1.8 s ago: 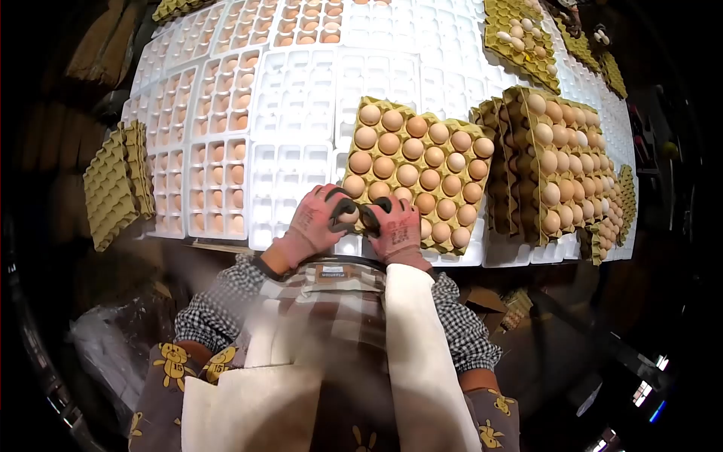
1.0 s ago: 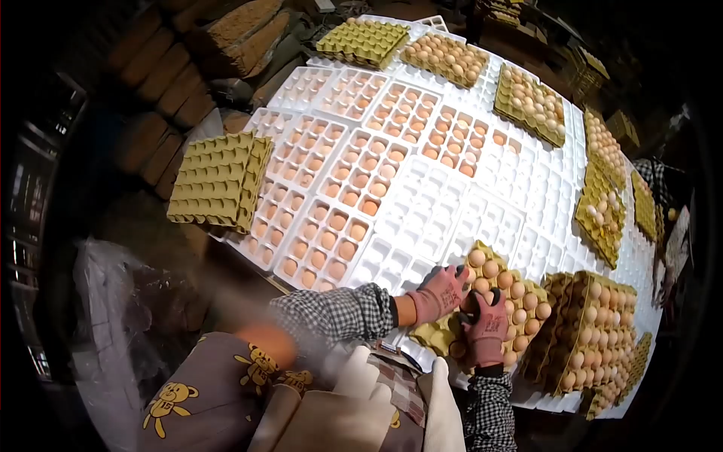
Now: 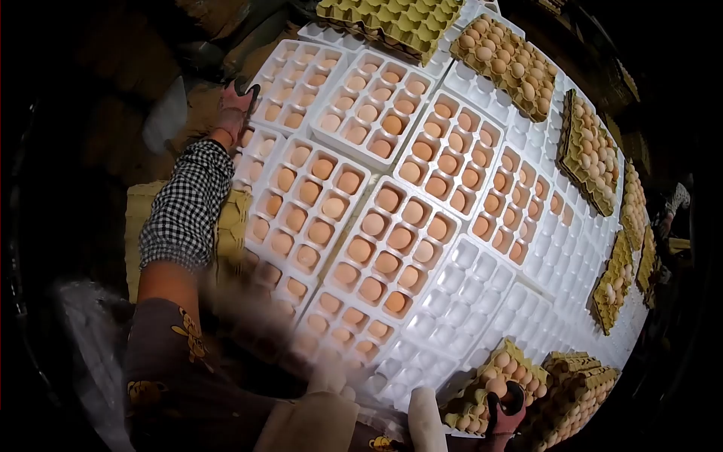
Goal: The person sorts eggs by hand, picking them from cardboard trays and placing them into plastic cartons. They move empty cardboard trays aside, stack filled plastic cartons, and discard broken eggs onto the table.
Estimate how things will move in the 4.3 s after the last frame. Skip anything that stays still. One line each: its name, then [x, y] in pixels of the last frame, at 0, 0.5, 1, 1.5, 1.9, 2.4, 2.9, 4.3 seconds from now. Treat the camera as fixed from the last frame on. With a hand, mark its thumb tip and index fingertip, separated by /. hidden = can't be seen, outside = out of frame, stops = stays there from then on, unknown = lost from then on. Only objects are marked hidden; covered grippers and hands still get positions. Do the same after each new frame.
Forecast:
handful of brown eggs: [500, 390] [474, 261] [482, 265] stops
handful of brown eggs: hidden hidden hidden [494, 372] [507, 354] [481, 295] [458, 281] [458, 281]
handful of brown eggs: hidden hidden hidden [522, 407] [539, 391] [537, 380] [466, 314] [456, 311]
left hand: [250, 87]/[237, 77] [263, 97]/[256, 86] [415, 342]/[441, 322] [500, 385]/[509, 371] [508, 370]/[524, 354] [482, 328]/[492, 304] [432, 313]/[445, 292] [491, 414]/[499, 407]
right hand: [487, 397]/[510, 383] [463, 277]/[488, 254] [497, 359]/[527, 345] [522, 407]/[524, 398] [541, 392]/[543, 382] [528, 385]/[542, 370] [454, 329]/[471, 305] [511, 419]/[519, 410]

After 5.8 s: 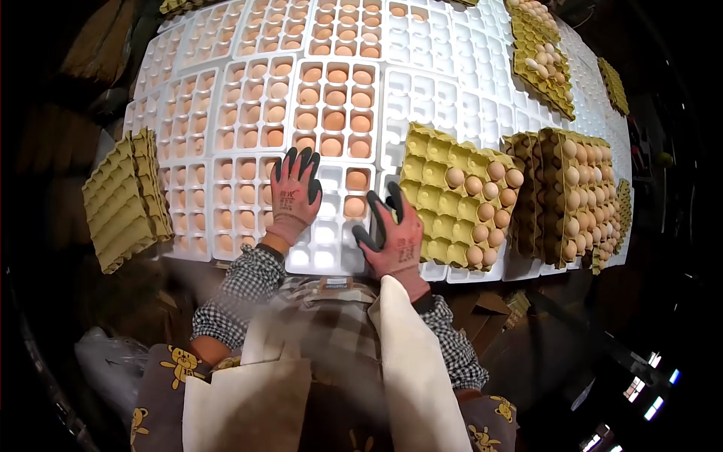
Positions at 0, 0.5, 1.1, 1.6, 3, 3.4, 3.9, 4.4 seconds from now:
yellow cardboard egg tray: [458, 198] [443, 200] [225, 160] stops
handful of brown eggs: hidden hidden [248, 191] [245, 179] [292, 223] hidden hidden hidden
handful of brown eggs: hidden hidden [269, 190] [291, 183] [315, 188] [291, 175] hidden hidden
handful of brown eggs: hidden hidden hidden hidden [247, 153] [246, 155] [237, 105] [212, 109]
handful of brown eggs: hidden hidden hidden hidden [271, 137] [271, 137] [271, 124] [272, 98]
left hand: [315, 190]/[310, 162] [399, 197]/[379, 172] [193, 195]/[177, 173] [242, 196]/[232, 167] [292, 246]/[292, 230] [244, 168]/[234, 139] [236, 119]/[234, 92] [214, 119]/[210, 100]
right hand: [366, 236]/[383, 196] [505, 233]/[495, 232] [274, 193]/[286, 162] [268, 191]/[272, 172] [305, 210]/[314, 179] [275, 177]/[274, 148] [271, 140]/[272, 112] [279, 107]/[273, 88]

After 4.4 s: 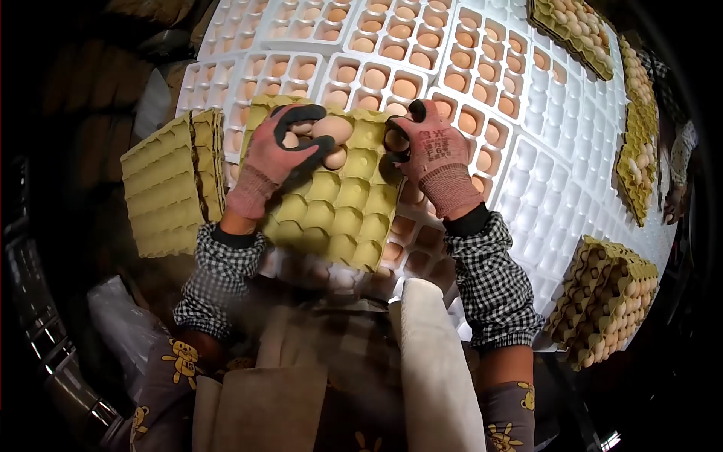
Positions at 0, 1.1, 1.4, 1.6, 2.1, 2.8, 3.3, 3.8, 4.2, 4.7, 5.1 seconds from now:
yellow cardboard egg tray: [328, 186] [328, 186] [328, 186] [328, 186] [328, 186] [328, 186] [328, 186] [328, 186] [333, 189] [140, 182] [163, 194]
handful of brown eggs: [320, 132] [397, 311] hidden hidden hidden hidden hidden hidden hidden hidden hidden
handful of brown eggs: [398, 136] [423, 318] [456, 324] [452, 326] [510, 294] [498, 271] [491, 269] hidden hidden hidden hidden
pair of brown eggs: hidden [289, 164] [289, 164] [290, 149] [315, 166] [275, 197] [464, 229] [634, 175] [638, 191] hidden hidden
left hand: [323, 149]/[318, 117] [382, 328]/[401, 308] [368, 312]/[385, 295] [312, 175]/[310, 146] [321, 185]/[315, 155] [290, 199]/[267, 188] [453, 226]/[447, 196] [623, 172]/[623, 156] [460, 228]/[439, 200] [230, 269]/[194, 242] [223, 220]/[194, 192]
right hand: [404, 152]/[402, 123] [415, 328]/[435, 309] [455, 324]/[467, 310] [465, 327]/[454, 316] [502, 300]/[521, 289] [486, 288]/[504, 272] [480, 288]/[501, 271] [478, 293]/[491, 272] [483, 299]/[498, 278] [487, 289]/[498, 274] [488, 287]/[500, 270]

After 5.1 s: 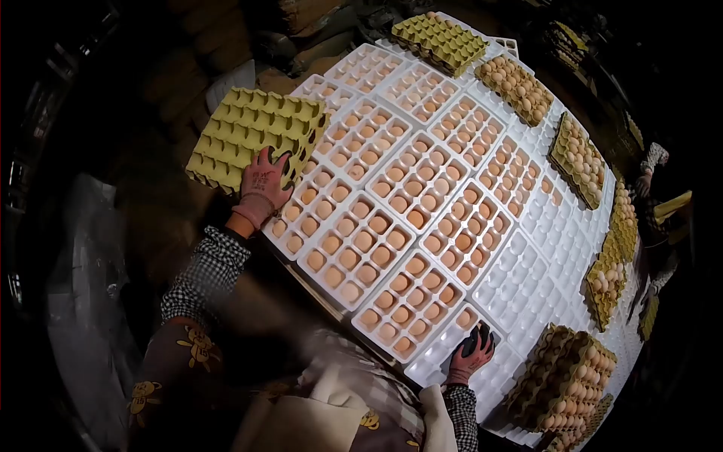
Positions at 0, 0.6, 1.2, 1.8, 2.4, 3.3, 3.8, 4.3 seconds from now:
cardboard tray of eggs: [573, 423] [573, 423] [573, 423] [573, 423] [573, 423] [574, 414] [587, 415] [581, 425]
left hand: [289, 189]/[285, 154] [282, 172]/[279, 145] [555, 379]/[568, 367] [599, 442]/[608, 434] [604, 397]/[600, 387] [600, 392]/[595, 388] [610, 391]/[606, 389] [589, 415]/[586, 405]
right hand: [463, 345]/[477, 331] [462, 345]/[479, 332] [504, 446]/[512, 440] outside [590, 434]/[589, 426] [550, 438]/[551, 432] [570, 439]/[571, 432] [578, 442]/[579, 437]

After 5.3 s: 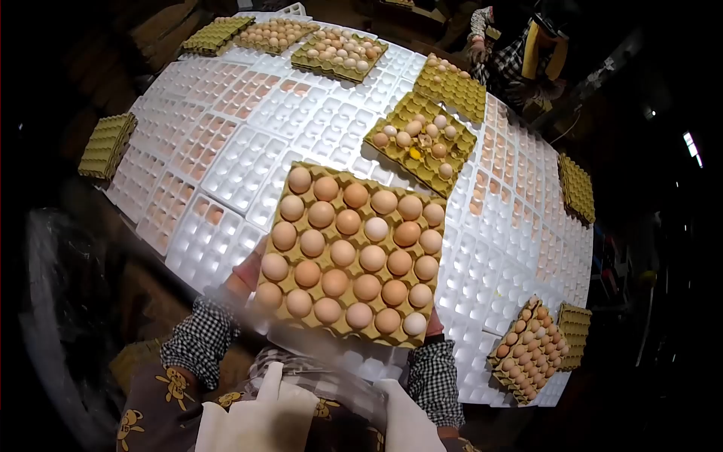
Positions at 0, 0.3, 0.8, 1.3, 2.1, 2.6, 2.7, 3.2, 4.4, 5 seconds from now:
stack of filled egg trays: [352, 254] [358, 254] [414, 308] stops
handful of brown eggs: hidden hidden [346, 340] [331, 339] [374, 283] [268, 218] [264, 210] [272, 213] stops
handful of brown eggs: hidden hidden [395, 356] [371, 356] [421, 309] [273, 290] [283, 249] [304, 215] hidden [303, 222]
handful of brown eggs: hidden hidden hidden hidden hidden hidden hidden [419, 265] [446, 233] [278, 181]
handful of brown eggs: hidden hidden hidden hidden hidden hidden hidden hidden [496, 274] [400, 332]
left hand: [282, 248]/[285, 226] [291, 260]/[296, 240] [360, 289]/[369, 267] [325, 356]/[334, 329] [355, 309]/[374, 275] [263, 227]/[270, 205] [266, 212]/[272, 191] [261, 224]/[267, 203] [430, 255]/[445, 243] [278, 178]/[283, 177]
right hand: [426, 296]/[419, 285] [411, 320]/[407, 309] [423, 336]/[419, 324] [366, 380]/[379, 347] [412, 323]/[415, 294] [261, 295]/[286, 270] [265, 252]/[290, 235] [279, 231]/[300, 210] [482, 286]/[489, 267] [414, 333]/[381, 305]

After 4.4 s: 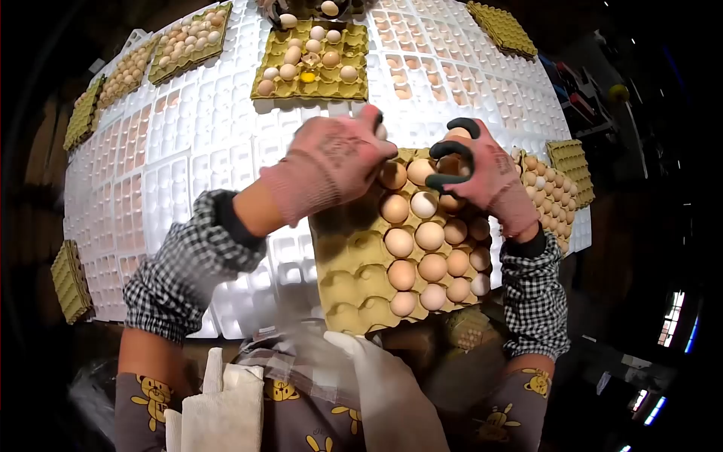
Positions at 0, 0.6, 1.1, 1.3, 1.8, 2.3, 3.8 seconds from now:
handful of brown eggs: [375, 138] [191, 200] [201, 169] [196, 173] [205, 172] stops
handful of brown eggs: [455, 153] [372, 289] [229, 152] [215, 172] [236, 171] stops
handful of brown eggs: hidden hidden hidden hidden [371, 291] [404, 301] [393, 226]
handful of brown eggs: hidden hidden hidden hidden [402, 302] [467, 302] [461, 347]
left hand: [366, 175]/[375, 152] [186, 200]/[192, 193] [207, 182]/[198, 159] [202, 200]/[193, 176] [203, 195]/[199, 177] [392, 319]/[399, 295] [394, 236]/[380, 204]
right hand: [446, 175]/[444, 149] [385, 284]/[336, 268] [226, 170]/[233, 146] [210, 193]/[208, 172] [215, 317]/[190, 278] [465, 305]/[471, 276] [446, 330]/[421, 325]

